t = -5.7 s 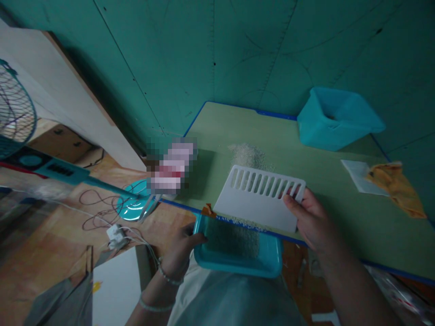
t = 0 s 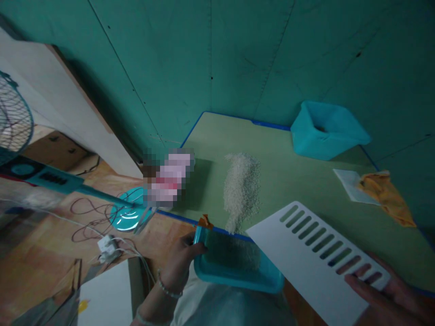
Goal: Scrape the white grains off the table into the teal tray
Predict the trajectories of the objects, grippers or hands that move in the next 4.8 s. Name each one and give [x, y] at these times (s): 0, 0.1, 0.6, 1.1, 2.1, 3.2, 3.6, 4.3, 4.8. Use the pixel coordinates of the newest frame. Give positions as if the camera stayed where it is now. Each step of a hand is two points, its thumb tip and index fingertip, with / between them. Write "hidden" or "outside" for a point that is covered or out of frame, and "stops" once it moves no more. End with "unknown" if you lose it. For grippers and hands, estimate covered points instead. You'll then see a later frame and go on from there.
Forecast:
white slotted plastic scraper: hidden [319, 250] [299, 168] [296, 183] [310, 209] [298, 243] [303, 221] [283, 205] [268, 212]
shallow teal tray: [237, 262] [239, 263] [234, 260] [236, 261] [235, 259] [234, 259] [233, 258] [231, 258] [227, 255]
pile of white grains: [241, 188] [241, 188] [241, 188] [242, 189] [241, 189] [240, 189] [239, 189] [237, 186] [238, 177]
left hand: [206, 250]/[211, 241] [206, 249]/[212, 240] [201, 252]/[206, 243] [204, 250]/[209, 241] [203, 250]/[207, 241] [204, 250]/[209, 241] [202, 251]/[206, 242] [201, 252]/[205, 243] [197, 251]/[201, 243]

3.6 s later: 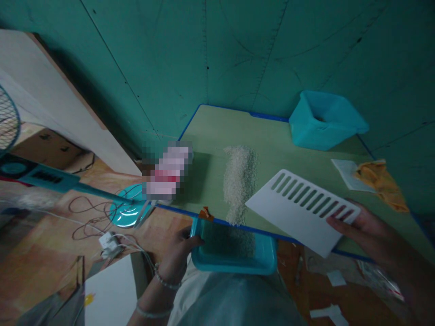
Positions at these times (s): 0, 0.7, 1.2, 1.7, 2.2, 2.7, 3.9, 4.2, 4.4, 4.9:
white slotted plastic scraper: [302, 209] [283, 195] [268, 202] [269, 196] [268, 193] [261, 197] [261, 204] [261, 207] [265, 209] [268, 199]
pile of white grains: [239, 181] [237, 177] [238, 169] [237, 165] [235, 163] [235, 165] [235, 170] [235, 171] [236, 171] [234, 164]
right hand: [324, 216]/[320, 206] [304, 200]/[308, 195] [289, 206]/[290, 199] [289, 199]/[292, 199] [287, 198]/[289, 197] [281, 201]/[284, 199] [283, 208]/[285, 209] [282, 213]/[285, 213] [284, 214]/[288, 215] [287, 204]/[291, 200]

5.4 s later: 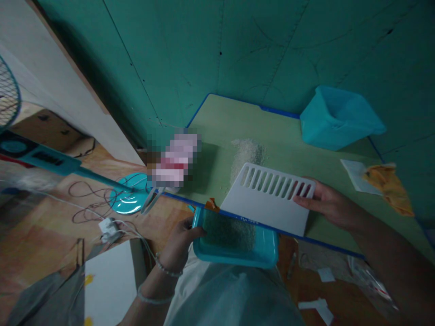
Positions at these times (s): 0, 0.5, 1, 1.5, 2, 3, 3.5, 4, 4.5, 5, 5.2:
white slotted plastic scraper: [269, 197] [267, 196] [269, 205] [268, 169] [234, 160] [257, 145] [230, 135] [264, 140] [304, 149] [280, 147] [276, 141]
pile of white grains: [246, 156] [246, 155] [247, 158] [247, 158] [248, 169] [252, 191] [249, 189] [254, 183] [253, 174] [251, 173] [249, 173]
right hand: [290, 197]/[288, 191] [289, 197]/[284, 190] [291, 205]/[285, 197] [276, 182]/[288, 176] [237, 170]/[247, 168] [258, 156]/[268, 152] [233, 144]/[240, 138] [269, 144]/[275, 141] [311, 155]/[316, 154] [282, 155]/[285, 155] [280, 151]/[283, 148]

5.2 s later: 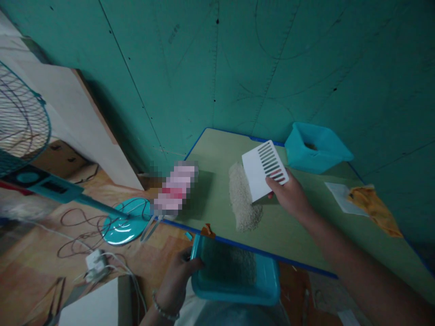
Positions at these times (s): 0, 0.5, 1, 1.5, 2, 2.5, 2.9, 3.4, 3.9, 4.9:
white slotted plastic scraper: [262, 170] [308, 202] [269, 202] [277, 182] [265, 202] [265, 206] [264, 207] [263, 210] [264, 211] [264, 215]
pile of white grains: [243, 198] [244, 198] [239, 198] [242, 206] [243, 222] [244, 224] [243, 225] [246, 172] [249, 174] [249, 175]
left hand: [203, 263]/[208, 255] [204, 260]/[208, 254] [205, 265]/[209, 258] [203, 265]/[209, 257] [198, 269]/[201, 257] [197, 264]/[202, 254] [192, 264]/[196, 251] [199, 260]/[206, 249] [197, 265]/[203, 252] [204, 266]/[209, 255]
right hand: [266, 178]/[269, 176] [313, 208]/[315, 205] [269, 211]/[268, 210] [291, 188]/[292, 186] [285, 198]/[276, 199] [280, 201]/[276, 201] [280, 201]/[273, 202] [276, 206]/[274, 205] [278, 207]/[274, 207] [278, 209]/[273, 209]

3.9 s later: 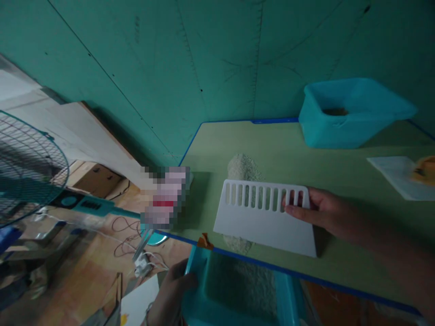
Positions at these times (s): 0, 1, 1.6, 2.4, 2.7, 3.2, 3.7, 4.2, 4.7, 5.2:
white slotted plastic scraper: [266, 216] [266, 220] [264, 227] [272, 208] [268, 213] [269, 207] [267, 214] [266, 217] stops
shallow teal tray: [241, 290] [246, 296] [247, 296] [246, 280] [241, 278] [242, 279] [240, 282] [239, 282] [239, 279] [236, 280]
right hand: [282, 209]/[280, 207] [282, 213]/[279, 210] [280, 220]/[276, 213] [292, 198]/[285, 196] [286, 204]/[281, 203] [285, 201]/[283, 202] [283, 206]/[279, 206] [283, 208]/[277, 208] [279, 214]/[278, 212] [283, 210]/[279, 210]

